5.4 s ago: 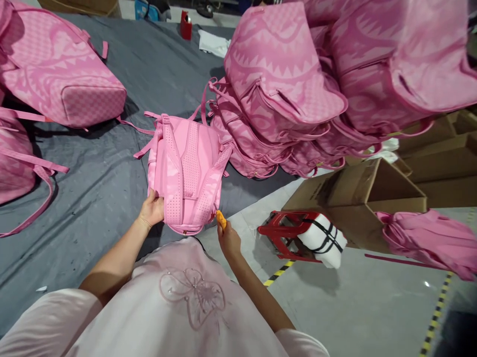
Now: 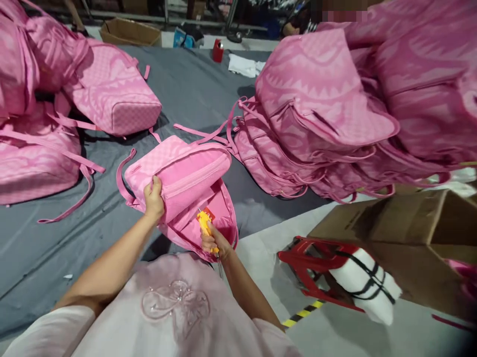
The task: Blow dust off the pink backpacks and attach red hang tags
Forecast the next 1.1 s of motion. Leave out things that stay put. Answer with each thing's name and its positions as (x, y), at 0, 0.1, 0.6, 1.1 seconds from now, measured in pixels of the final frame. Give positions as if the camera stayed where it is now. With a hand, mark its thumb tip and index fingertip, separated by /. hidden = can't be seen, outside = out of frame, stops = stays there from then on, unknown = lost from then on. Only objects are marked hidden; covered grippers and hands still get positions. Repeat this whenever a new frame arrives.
left hand: (157, 176)/(161, 189) (158, 173)/(160, 186) (169, 174)/(166, 190) (165, 179)/(164, 194)

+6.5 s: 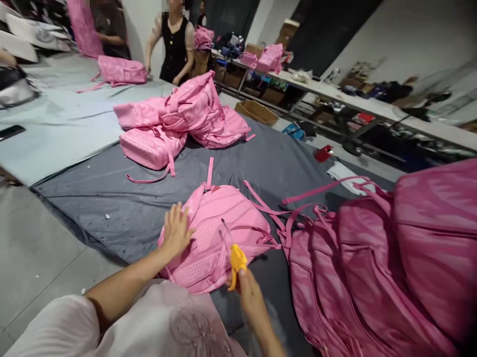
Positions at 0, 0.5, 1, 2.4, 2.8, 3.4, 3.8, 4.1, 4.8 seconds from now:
yellow air blow gun: (237, 261) (243, 231) (229, 251) (284, 305) (234, 336) (218, 304) (225, 301) (222, 312) (222, 325)
pink patterned backpack: (215, 236) (214, 239) (218, 236) (225, 228) (222, 231) (228, 231) (228, 229) (226, 230) (230, 231)
left hand: (197, 228)/(191, 211) (195, 225)/(201, 229) (192, 219)/(196, 226) (230, 278)/(234, 265) (188, 226)/(189, 226) (201, 221)/(208, 237) (200, 220)/(209, 235) (196, 220)/(203, 234) (195, 220)/(205, 235)
right hand: (244, 264)/(232, 265) (244, 230)/(246, 237) (234, 246)/(237, 256) (292, 311)/(291, 316) (232, 350)/outside (211, 312)/(213, 318) (218, 305)/(220, 314) (219, 317)/(216, 321) (220, 333)/(214, 333)

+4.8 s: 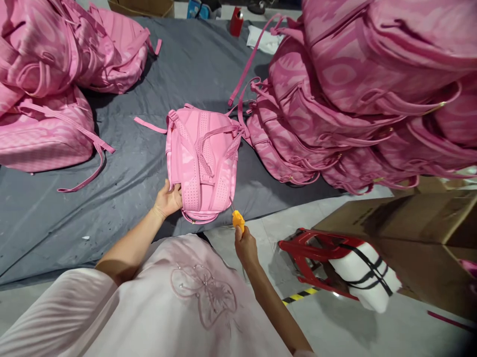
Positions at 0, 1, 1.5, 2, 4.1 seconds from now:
yellow air blow gun: (238, 221) (225, 228) (225, 235) (224, 244) hidden
pink patterned backpack: (203, 162) (207, 144) (183, 167) (165, 169) (187, 171)
left hand: (168, 178)/(185, 181) (222, 176)/(218, 161) (208, 234)/(207, 225) (185, 205)/(189, 188) (188, 164)/(189, 168)
right hand: (240, 227)/(237, 230) (221, 235)/(225, 236) (226, 241)/(223, 241) (230, 248)/(222, 253) unknown

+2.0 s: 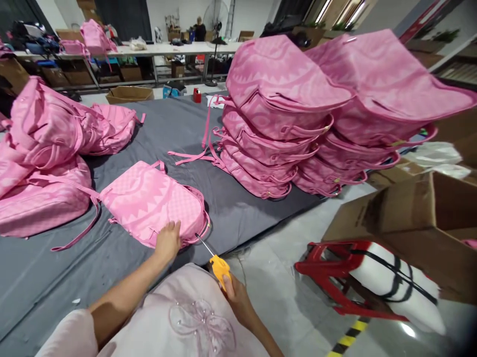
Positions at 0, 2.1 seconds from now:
pink patterned backpack: (155, 205) (172, 203)
left hand: (178, 236)/(180, 219) (173, 196)/(174, 200)

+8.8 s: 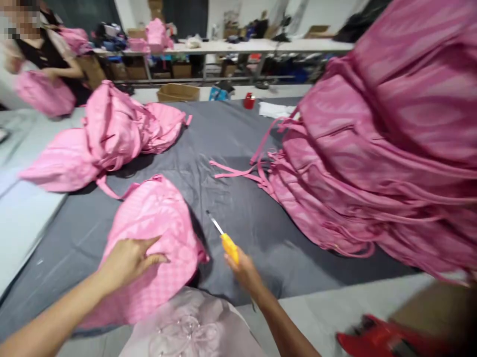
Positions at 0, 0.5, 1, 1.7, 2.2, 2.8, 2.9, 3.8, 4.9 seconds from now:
yellow air blow gun: (230, 248) (242, 266) (255, 284) (240, 249) (209, 220) (197, 224) (193, 218) (229, 205) (263, 256)
pink patterned backpack: (149, 253) (176, 269) (183, 243) (216, 242) (197, 240) (194, 236) (193, 236) (192, 238) (200, 230)
left hand: (166, 257)/(163, 245) (173, 185)/(160, 194) (230, 246)/(215, 227) (204, 277)/(191, 251) (163, 254)/(169, 254) (160, 252)/(172, 255) (161, 252)/(172, 255) (184, 263)/(180, 246) (210, 261)/(211, 252)

